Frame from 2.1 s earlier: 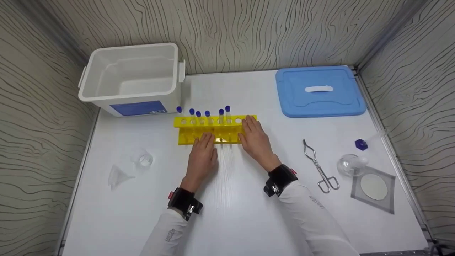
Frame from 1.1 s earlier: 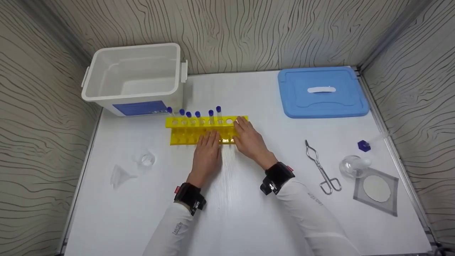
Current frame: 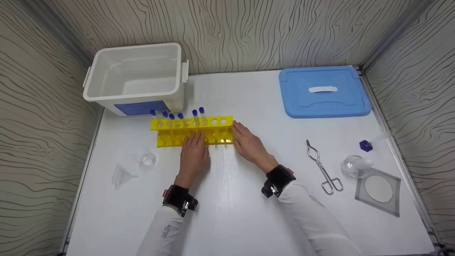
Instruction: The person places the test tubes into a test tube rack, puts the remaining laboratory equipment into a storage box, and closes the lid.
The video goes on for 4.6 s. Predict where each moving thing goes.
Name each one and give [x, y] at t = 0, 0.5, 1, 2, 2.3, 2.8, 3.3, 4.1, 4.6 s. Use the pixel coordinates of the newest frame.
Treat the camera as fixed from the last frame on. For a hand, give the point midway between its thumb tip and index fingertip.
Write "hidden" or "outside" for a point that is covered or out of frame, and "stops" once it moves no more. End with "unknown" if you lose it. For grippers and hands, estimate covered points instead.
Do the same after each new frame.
yellow test tube rack with blue-capped tubes: [193, 131] [184, 133] [185, 133] [170, 132] [158, 132] [144, 133] [140, 133] stops
left hand: [211, 145] [217, 140] [227, 137] [213, 135] [202, 134] [187, 133] [180, 121] [176, 105] [183, 105]
right hand: [239, 138] [230, 141] [245, 141] [264, 140] [263, 141] [260, 139] [252, 132] [234, 122] [229, 114]

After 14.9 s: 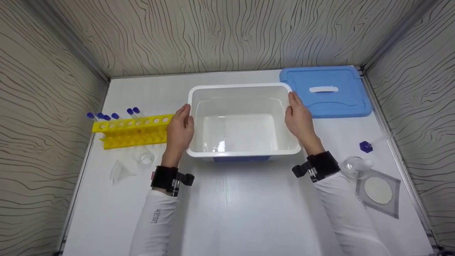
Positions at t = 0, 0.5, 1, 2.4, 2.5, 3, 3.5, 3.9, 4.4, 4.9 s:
small clear glass beaker: [144, 157] [144, 157] [144, 157] [144, 157] [144, 157] [146, 154] [148, 151] [150, 140] [157, 122] [182, 109]
left hand: [197, 116] [194, 116] [176, 124] [152, 151] [152, 153] [152, 155] [154, 149] [154, 139] [165, 122] [192, 113]

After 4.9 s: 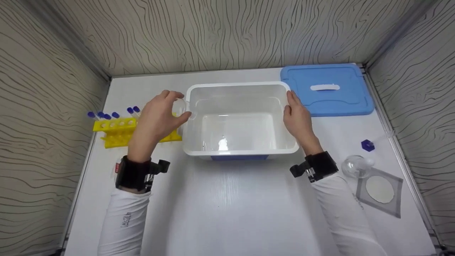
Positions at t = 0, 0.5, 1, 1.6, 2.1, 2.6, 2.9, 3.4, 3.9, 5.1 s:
small clear glass beaker: [181, 108] [203, 118] [208, 131] hidden hidden hidden hidden hidden [213, 142] [213, 142]
left hand: [191, 112] [214, 124] [215, 139] [213, 149] [210, 149] [211, 142] [212, 136] [215, 134] [218, 130] [132, 129]

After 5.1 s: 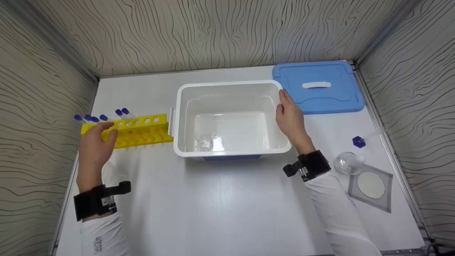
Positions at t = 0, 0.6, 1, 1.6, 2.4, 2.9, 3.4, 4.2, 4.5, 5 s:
clear plastic funnel: [110, 173] [110, 173] [110, 173] [113, 169] [113, 166] [111, 160] [112, 150] [120, 126] [133, 114] [172, 108]
left hand: [121, 132] [114, 163] [117, 168] [120, 170] [117, 165] [116, 157] [118, 147] [126, 119] [143, 109] [184, 106]

